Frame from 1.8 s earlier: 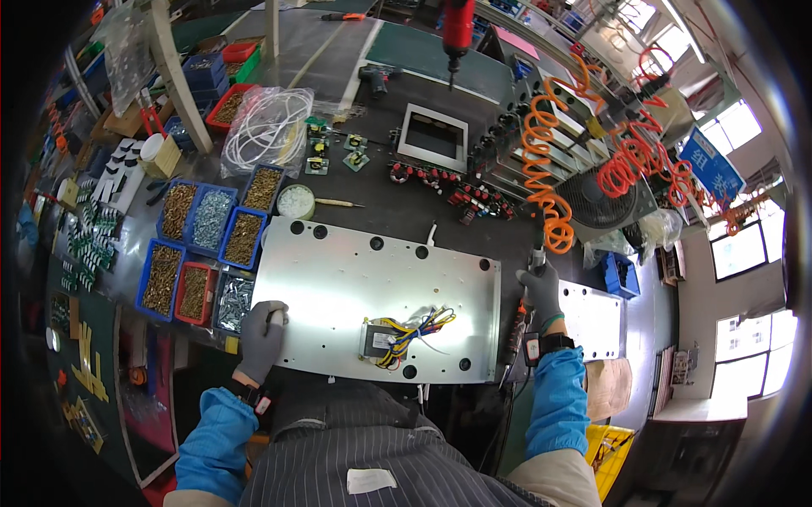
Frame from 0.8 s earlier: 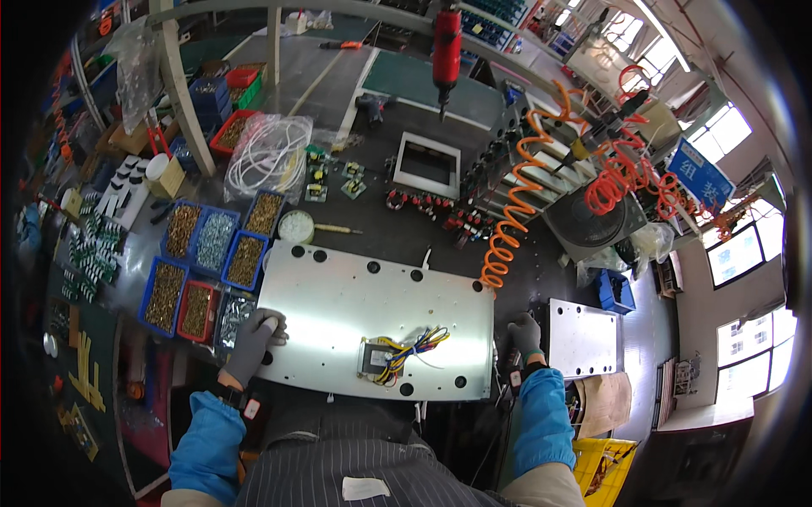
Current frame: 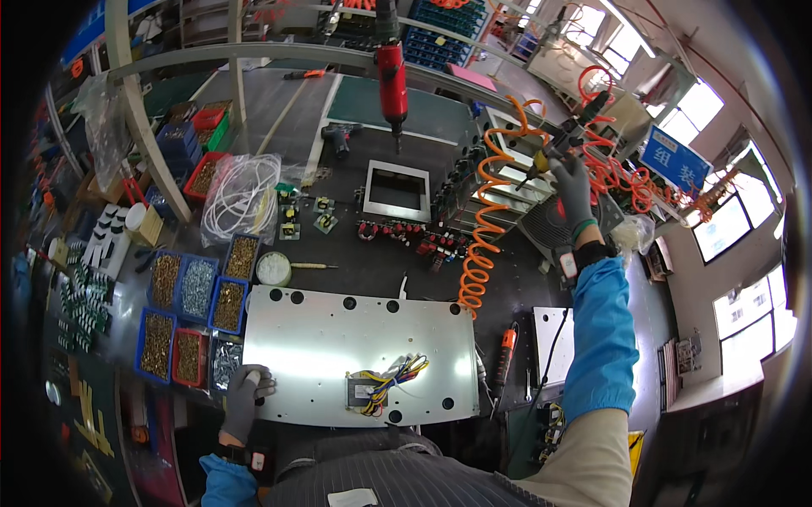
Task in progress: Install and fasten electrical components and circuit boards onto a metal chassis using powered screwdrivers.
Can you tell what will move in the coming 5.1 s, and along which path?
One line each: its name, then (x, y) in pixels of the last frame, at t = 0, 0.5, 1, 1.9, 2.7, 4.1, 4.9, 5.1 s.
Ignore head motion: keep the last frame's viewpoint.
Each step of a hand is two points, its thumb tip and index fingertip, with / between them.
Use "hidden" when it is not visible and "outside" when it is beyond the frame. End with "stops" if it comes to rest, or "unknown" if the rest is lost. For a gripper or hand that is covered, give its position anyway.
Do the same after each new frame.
yellow and black pneumatic screwdriver with red hose: (560, 143) (582, 140) (590, 286) (451, 395) (419, 389) (333, 333) (370, 287) (373, 279)
handful of silver metal standoffs: hidden hidden hidden hidden (227, 366) (307, 363) (318, 357) (313, 361)
left hand: (256, 373)/(265, 372) (202, 384)/(208, 381) (189, 340)/(190, 334) (244, 381)/(246, 365) (226, 367)/(231, 359) (307, 340)/(327, 349) (321, 337)/(339, 343) (316, 340)/(333, 345)
right hand: (554, 163)/(560, 156) (576, 143)/(583, 134) (619, 282)/(605, 237) (519, 391)/(549, 329) (493, 394)/(527, 335) (400, 348)/(425, 315) (389, 289)/(403, 271) (384, 280)/(395, 264)

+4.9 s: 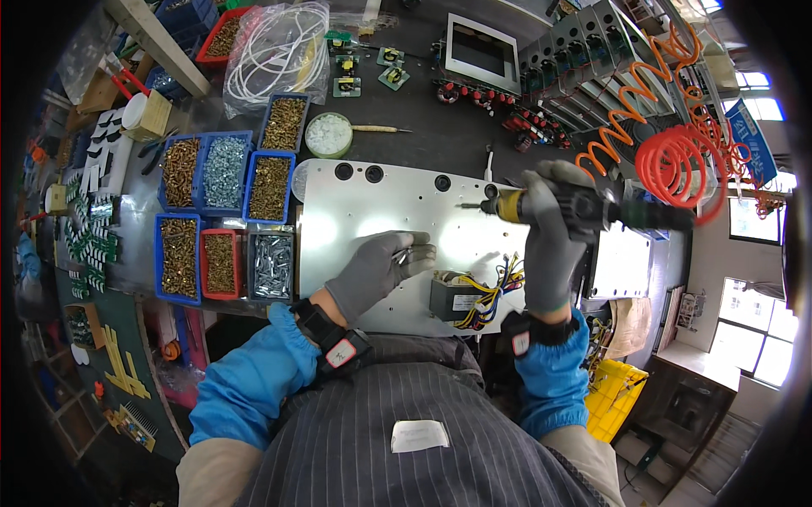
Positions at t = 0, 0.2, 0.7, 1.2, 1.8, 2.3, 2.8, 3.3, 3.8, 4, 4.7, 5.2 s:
yellow and black pneumatic screwdriver with red hose: (571, 210) (551, 189) (544, 184) (564, 202) (561, 239) (547, 227) (524, 216) (511, 218) (545, 231) (540, 232) (526, 176) (519, 169)
handful of silver metal standoffs: (402, 256) (395, 261) (391, 261) (393, 257) (399, 263) (401, 262) (386, 263) (387, 263) (385, 267) (390, 268) (380, 258) (377, 253)
left hand: (410, 232)/(428, 237) (403, 235)/(419, 239) (400, 238)/(418, 235) (400, 231)/(414, 239) (411, 234)/(429, 237) (407, 226)/(425, 240) (392, 240)/(411, 243) (386, 238)/(409, 239) (392, 238)/(407, 246) (399, 237)/(413, 248) (378, 231)/(399, 240) (377, 232)/(398, 234)
right hand: (536, 191)/(552, 169) (516, 171)/(531, 153) (507, 169)/(521, 152) (533, 187)/(547, 156) (525, 225)/(551, 186) (512, 218)/(523, 187) (489, 201)/(502, 176) (472, 209)/(485, 183) (510, 213)/(530, 184) (504, 215)/(525, 182) (487, 160)/(504, 135) (475, 159)/(491, 135)

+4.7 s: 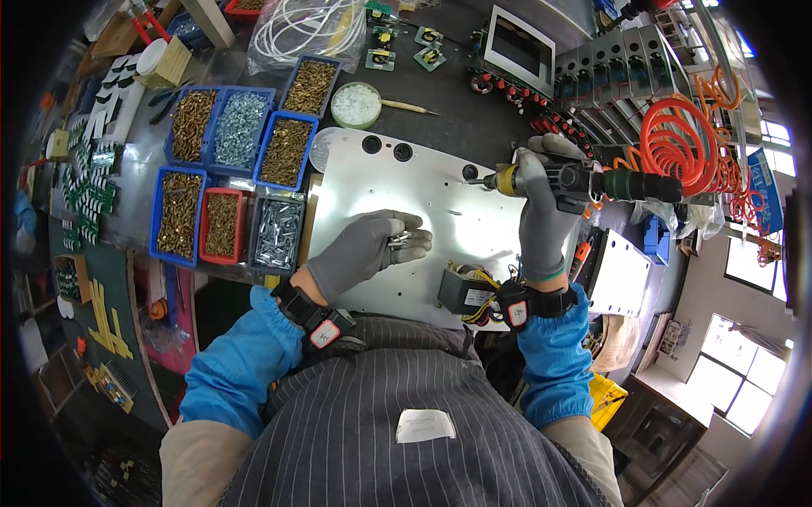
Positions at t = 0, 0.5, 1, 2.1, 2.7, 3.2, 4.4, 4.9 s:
yellow and black pneumatic screwdriver with red hose: (563, 183) (557, 174) (570, 187) (579, 241) (565, 232) (584, 253) (526, 207) (515, 205)
handful of silver metal standoffs: (397, 241) (395, 235) (393, 248) (402, 248) (400, 255) (385, 268) (338, 255) (351, 261)
left hand: (400, 212)/(419, 224) (400, 214)/(418, 218) (403, 224)/(420, 221) (412, 226)/(426, 237) (413, 226)/(432, 231) (408, 234)/(418, 245) (349, 224)/(370, 222) (359, 236)/(380, 224)
right hand: (529, 159)/(549, 137) (515, 155)/(535, 135) (530, 161)/(552, 140) (554, 210)/(574, 194) (535, 208)/(552, 193) (550, 226)/(575, 202) (486, 183)/(511, 163) (475, 183)/(499, 159)

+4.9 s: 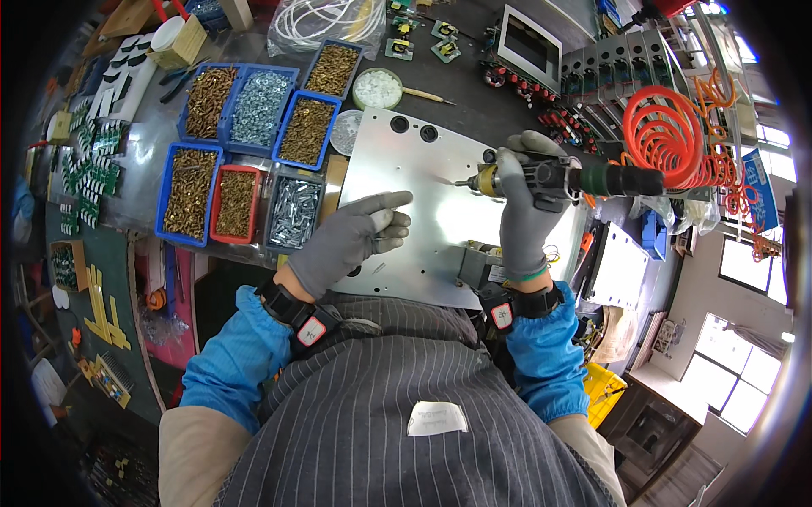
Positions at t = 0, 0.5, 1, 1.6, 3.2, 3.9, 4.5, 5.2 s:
yellow and black pneumatic screwdriver with red hose: (543, 180) (558, 250) (540, 281) (513, 291) (460, 255) (419, 279) (470, 274) (474, 149)
handful of silver metal standoffs: (378, 236) (394, 249) hidden hidden (327, 237) (326, 230) (353, 252) (293, 228)
left hand: (389, 210)/(406, 201) (407, 209)/(427, 228) (385, 279)/(378, 257) (382, 236)/(382, 247) (327, 217)/(348, 208) (320, 210)/(348, 201) (360, 218)/(380, 229) (290, 202)/(311, 206)
right hand: (507, 159)/(529, 139) (532, 218)/(560, 183) (507, 255)/(531, 229) (474, 260)/(501, 239) (430, 229)/(451, 195) (395, 248)/(408, 226) (465, 223)/(503, 175) (445, 123)/(471, 98)

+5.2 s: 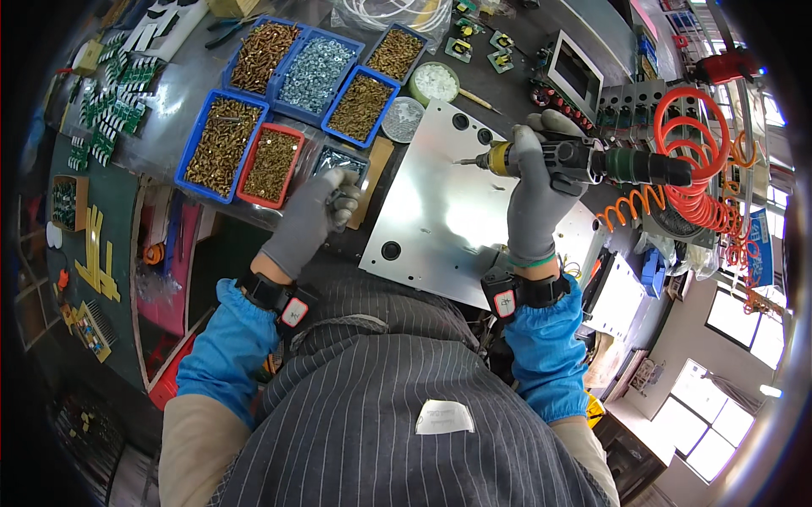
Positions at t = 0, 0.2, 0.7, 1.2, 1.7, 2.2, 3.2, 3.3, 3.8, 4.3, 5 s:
yellow and black pneumatic screwdriver with red hose: (561, 161) (553, 152) (553, 147) (760, 279) (771, 243) (748, 204) stops
large green circuit board with red components: (597, 158) (597, 158) (597, 158) (597, 158) (597, 158) (597, 158) (595, 157) (591, 154) (604, 138) (501, 208) (474, 211)
handful of silver metal standoffs: (335, 200) (313, 187) (316, 196) hidden hidden hidden hidden hidden hidden hidden hidden
left hand: (338, 174)/(357, 182) (308, 161)/(326, 169) (316, 167)/(331, 170) (346, 169)/(360, 162) (355, 194)/(361, 174) (365, 226)/(361, 202) (442, 160)/(447, 140) (443, 161)/(448, 140) (455, 161)/(454, 132) (486, 239)/(490, 206) (457, 232)/(472, 208)
right hand: (525, 131)/(549, 114) (513, 130)/(538, 110) (511, 125)/(536, 106) (689, 233)/(709, 224) (763, 223)/(763, 221) (736, 193)/(740, 190) (590, 158)/(591, 153) (586, 164)/(588, 159) (611, 164)/(612, 157) (529, 222)/(517, 220) (559, 212)/(545, 194)

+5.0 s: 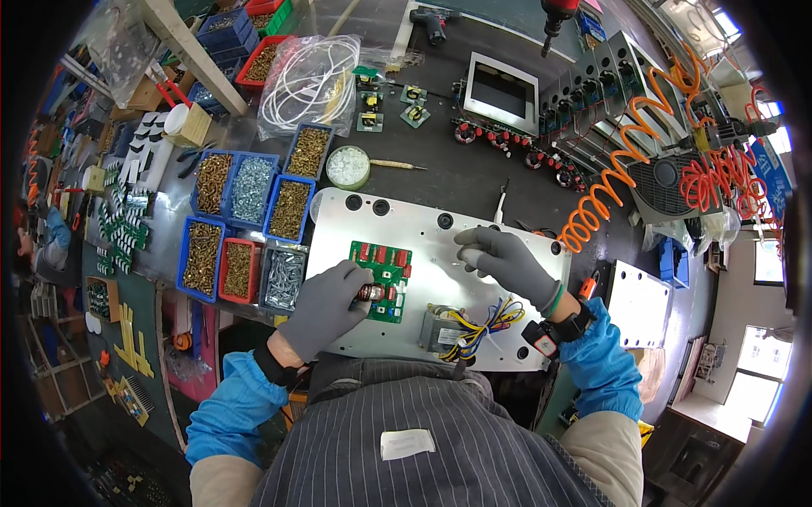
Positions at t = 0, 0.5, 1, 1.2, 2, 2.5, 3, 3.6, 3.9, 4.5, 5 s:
small green circuit board with yellow transformer: (415, 114) (415, 114) (415, 114) (415, 114) (436, 158) (475, 228) (475, 264) (461, 243) (455, 239) (452, 242) (446, 240)
left hand: (364, 304)/(369, 281) (364, 301)/(369, 280) (338, 289)/(329, 269) (337, 290)/(330, 274) (336, 292)/(334, 277) (330, 285)/(332, 272) (332, 284)/(334, 273) (332, 283)/(335, 272) (332, 283)/(335, 272) (331, 283)/(334, 273) (323, 282)/(328, 271)
right hand: (470, 257)/(459, 241) (464, 242)/(455, 231) (445, 121)/(441, 117) (428, 115)/(426, 100) (438, 157)/(423, 132) (472, 240)/(462, 197) (491, 251)/(485, 236) (468, 259)/(472, 235) (461, 252)/(465, 229) (473, 257)/(477, 222) (572, 310)/(581, 305)

